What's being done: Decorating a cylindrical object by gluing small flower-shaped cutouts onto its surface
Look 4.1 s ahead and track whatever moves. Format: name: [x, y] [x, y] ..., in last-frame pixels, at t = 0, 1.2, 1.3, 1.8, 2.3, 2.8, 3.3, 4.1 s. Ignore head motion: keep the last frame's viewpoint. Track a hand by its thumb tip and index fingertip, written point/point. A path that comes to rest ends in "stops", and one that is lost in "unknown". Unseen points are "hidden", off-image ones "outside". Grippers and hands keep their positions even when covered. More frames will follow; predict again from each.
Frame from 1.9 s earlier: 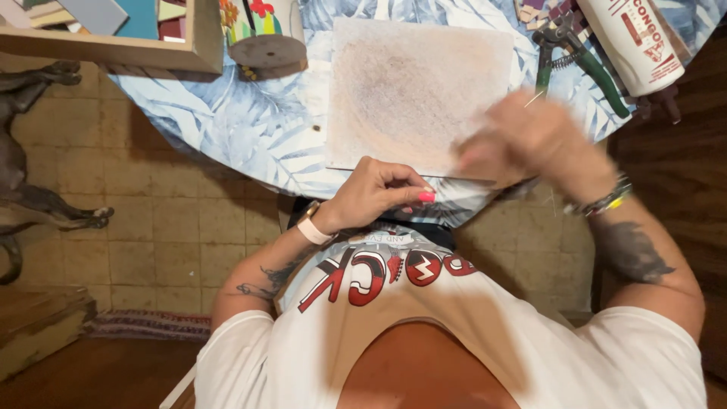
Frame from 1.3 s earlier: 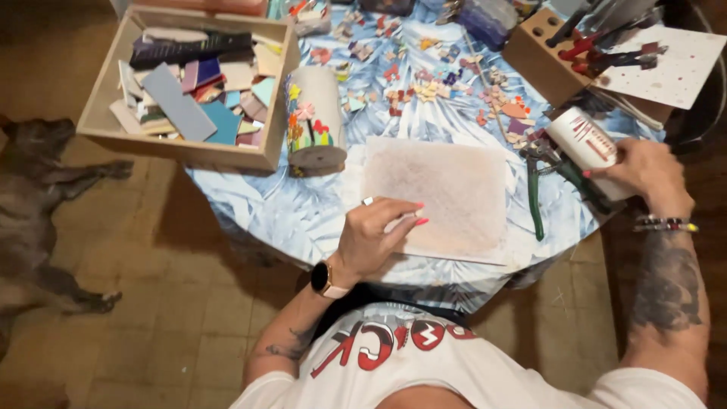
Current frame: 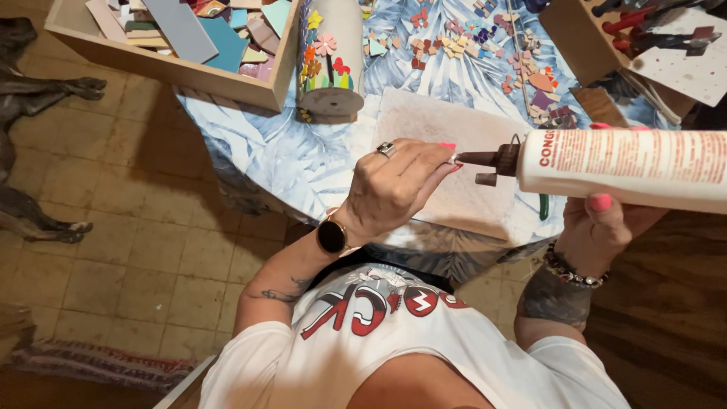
white glue bottle: [625, 168] [617, 147] [611, 132] [617, 151] stops
small red petal tile: [452, 159] [484, 189] [471, 173] [426, 105] [394, 45] [410, 59] [440, 90] [467, 169]
left hand: [455, 164]/[450, 148] [474, 191]/[475, 191] [465, 177]/[465, 179] [422, 104]/[442, 98] [386, 45]/[403, 48] [407, 67]/[420, 52] [437, 95]/[446, 78] [466, 173]/[477, 162]
right hand: [598, 193]/[679, 151] [612, 172]/[642, 150] [610, 153]/[643, 132] [436, 126]/[446, 107] [395, 49]/[404, 39] [409, 58]/[416, 49] [441, 102]/[445, 96] [477, 168]/[456, 195]

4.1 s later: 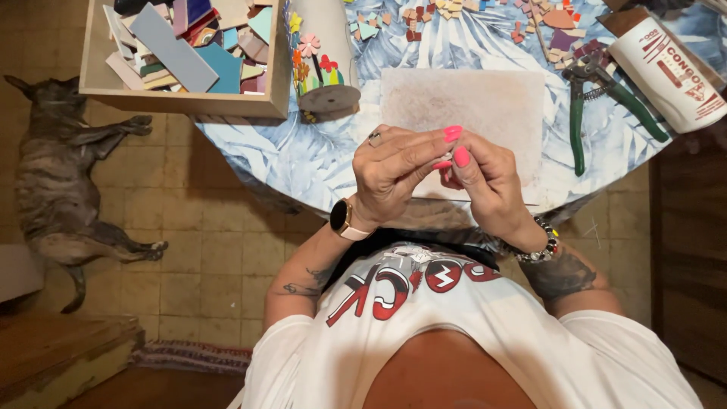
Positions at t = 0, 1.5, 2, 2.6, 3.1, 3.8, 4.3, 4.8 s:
small red petal tile: [450, 155] [363, 66] [347, 60] [346, 50] [335, 54] stops
left hand: [446, 160]/[455, 147] [338, 112]/[325, 73] [310, 98]/[309, 71] [300, 96]/[307, 80] [308, 95]/[312, 71] [309, 99]/[315, 74] stops
right hand: [459, 152]/[447, 180] [357, 48]/[364, 72] [342, 47]/[348, 45] [341, 36]/[340, 38] [326, 44]/[324, 36] [328, 43]/[325, 37] [327, 41]/[329, 36] [321, 40]/[323, 32]

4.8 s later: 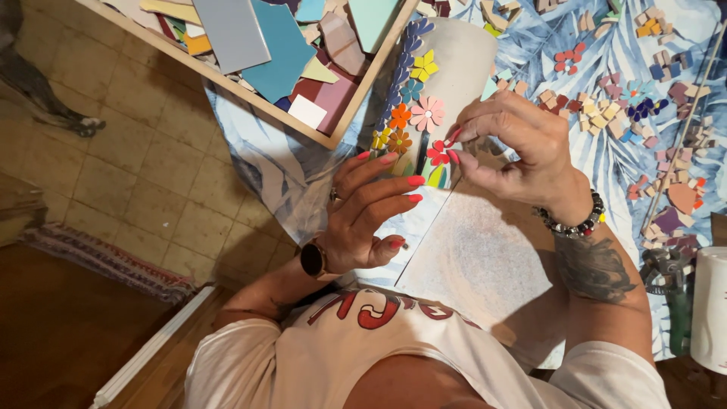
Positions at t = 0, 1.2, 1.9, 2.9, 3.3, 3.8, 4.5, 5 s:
cylinder with mosaic flowers: [435, 100] [435, 100] [435, 100] [435, 100] [435, 100] [448, 139] [556, 198] [505, 150]
left hand: [402, 251]/[421, 200] [402, 249]/[421, 198] [398, 251]/[419, 201] [407, 402]/[459, 317] outside/[441, 322] [303, 352]/[343, 289] [528, 209]/[588, 204] [460, 147]/[502, 147]
right hand: [452, 148]/[461, 139] [453, 154]/[453, 151] [469, 160]/[464, 152] [417, 365]/[397, 268] [564, 32]/[508, 32] [540, 44]/[512, 82] outside/[682, 178] [683, 315]/[640, 275]

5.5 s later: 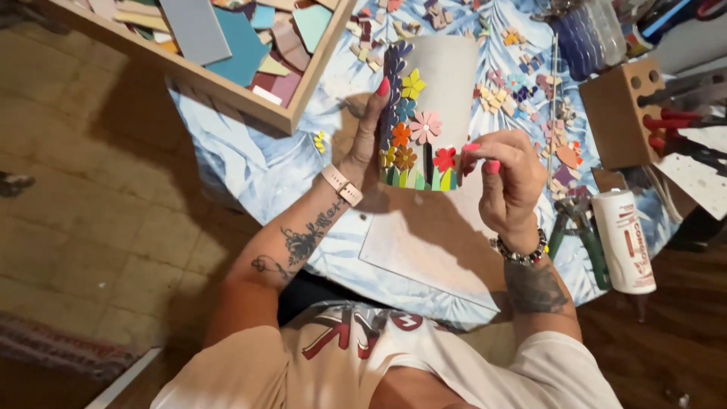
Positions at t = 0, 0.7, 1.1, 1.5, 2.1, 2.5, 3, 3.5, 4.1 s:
left hand: [340, 100]/[349, 92] [347, 92]/[377, 77] [376, 101]/[406, 87] [380, 98]/[414, 96] [380, 99]/[421, 93] [377, 100]/[397, 100] [361, 95]/[392, 84] [368, 99]/[404, 94] [376, 100]/[395, 105]
right hand: [493, 161]/[473, 150] [449, 162]/[451, 155] [446, 166]/[450, 158] [444, 167]/[450, 160] [444, 166]/[450, 160] [473, 178]/[456, 169] [445, 178]/[446, 169] [462, 177]/[454, 168] [456, 170]/[448, 164]

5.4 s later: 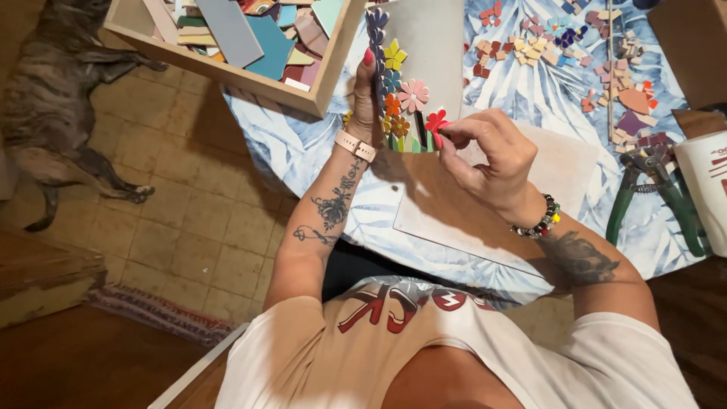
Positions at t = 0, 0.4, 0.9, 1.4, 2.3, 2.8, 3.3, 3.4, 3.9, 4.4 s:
cylinder with mosaic flowers: [418, 74] [419, 75] [408, 62] [405, 59] [406, 60] [407, 59] [409, 62] [410, 63] [410, 68] [414, 73]
long wooden skewer: [610, 70] [610, 70] [610, 70] [610, 70] [618, 66] [702, 137] [654, 276] [644, 285] [613, 294] [638, 270]
left hand: [369, 61]/[390, 59] [368, 61]/[388, 62] [357, 55]/[378, 35] [350, 54]/[390, 30] [350, 51]/[393, 26] [353, 51]/[388, 27] [356, 52]/[387, 33] [357, 52]/[387, 33] [360, 54]/[402, 32] [367, 47]/[402, 31]
right hand: [441, 133]/[445, 128] [441, 135]/[443, 129] [566, 53]/[593, 77] [600, 90]/[625, 100] [600, 69]/[621, 93] [574, 73]/[570, 62] [490, 151]/[481, 140] [469, 161]/[463, 154] [458, 144]/[459, 142] [450, 143]/[455, 141]

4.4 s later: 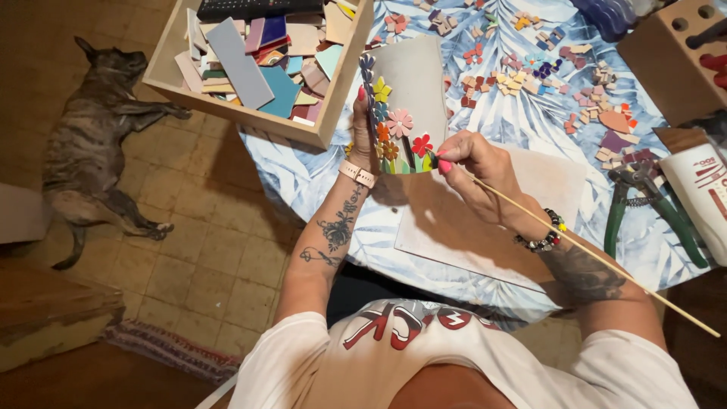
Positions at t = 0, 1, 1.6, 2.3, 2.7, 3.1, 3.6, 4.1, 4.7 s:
long wooden skewer: [575, 243] [555, 246] [561, 244] [557, 243] [557, 243] [562, 242] [556, 238] [552, 241] [548, 247]
left hand: [362, 86]/[393, 71] [365, 94]/[410, 82] [366, 95]/[408, 83] [363, 96]/[398, 81] [364, 97]/[399, 83] [364, 98]/[396, 83] [365, 96]/[403, 85] stops
right hand: [439, 163]/[443, 161] [444, 170]/[443, 167] [443, 170]/[445, 170] [449, 167]/[451, 166] [449, 168]/[453, 168] stops

